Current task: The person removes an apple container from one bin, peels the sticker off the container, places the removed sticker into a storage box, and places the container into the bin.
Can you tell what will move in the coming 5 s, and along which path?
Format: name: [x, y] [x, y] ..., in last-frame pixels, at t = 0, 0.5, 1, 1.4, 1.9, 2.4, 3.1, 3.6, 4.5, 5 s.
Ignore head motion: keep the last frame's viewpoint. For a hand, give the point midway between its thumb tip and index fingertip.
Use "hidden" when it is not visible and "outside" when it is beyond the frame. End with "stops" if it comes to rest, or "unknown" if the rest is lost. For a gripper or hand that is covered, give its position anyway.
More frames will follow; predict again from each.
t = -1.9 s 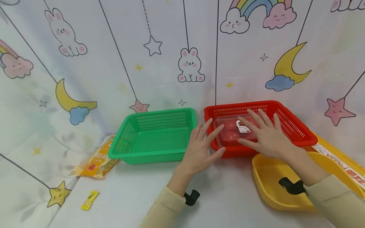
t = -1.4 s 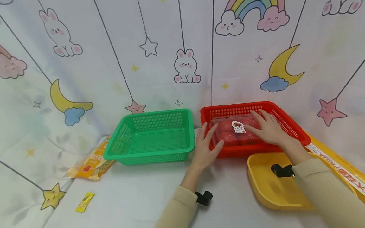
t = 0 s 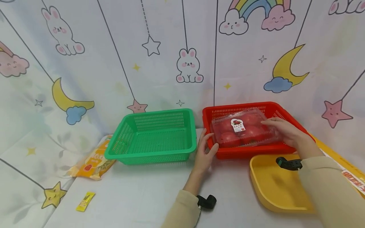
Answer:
clear plastic container of red fruit: [244, 129] [245, 127] [252, 119] [248, 120] [226, 132] [204, 154] [200, 184] stops
white fruit label sticker: [238, 125] [237, 124] [246, 114] [242, 113] [222, 124] [204, 147] [199, 176] [200, 179] stops
left hand: [217, 140] [218, 139] [217, 137] [214, 131] [189, 135] [172, 153] [167, 177] [170, 179] [169, 176] [176, 174]
right hand: [263, 121] [265, 117] [277, 111] [277, 111] [259, 123] [240, 145] [234, 175] [232, 179] [231, 162] [208, 166]

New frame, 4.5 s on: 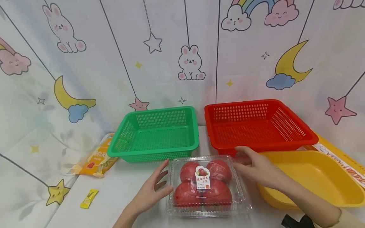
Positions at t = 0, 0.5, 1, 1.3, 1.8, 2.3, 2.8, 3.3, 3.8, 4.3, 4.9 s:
white fruit label sticker: [202, 178] [202, 178] [202, 178] [202, 178] [203, 178] [204, 176] [204, 176] [216, 161] [258, 158] [275, 172] [273, 179]
left hand: [172, 173] [179, 172] stops
right hand: [234, 159] [211, 163] [202, 170] [201, 170] [200, 171] [202, 170] [203, 168] [221, 154] [266, 152] [284, 167] [280, 161]

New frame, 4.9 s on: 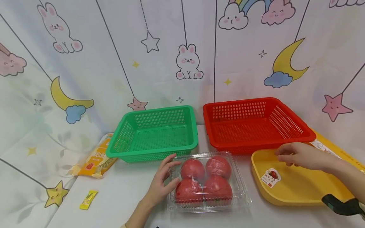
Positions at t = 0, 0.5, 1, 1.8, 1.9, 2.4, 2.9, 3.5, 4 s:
clear plastic container of red fruit: [205, 180] [205, 180] [206, 180] [204, 182] [203, 182] [202, 184] [198, 153] [174, 125] [160, 126]
left hand: [181, 172] [180, 171] [174, 171] [173, 176] [172, 177] [167, 176] [158, 148] [121, 137] [116, 143]
right hand: [279, 158] [243, 161] [233, 167] [233, 169] [234, 169] [236, 168] [234, 141] [205, 117] [185, 116]

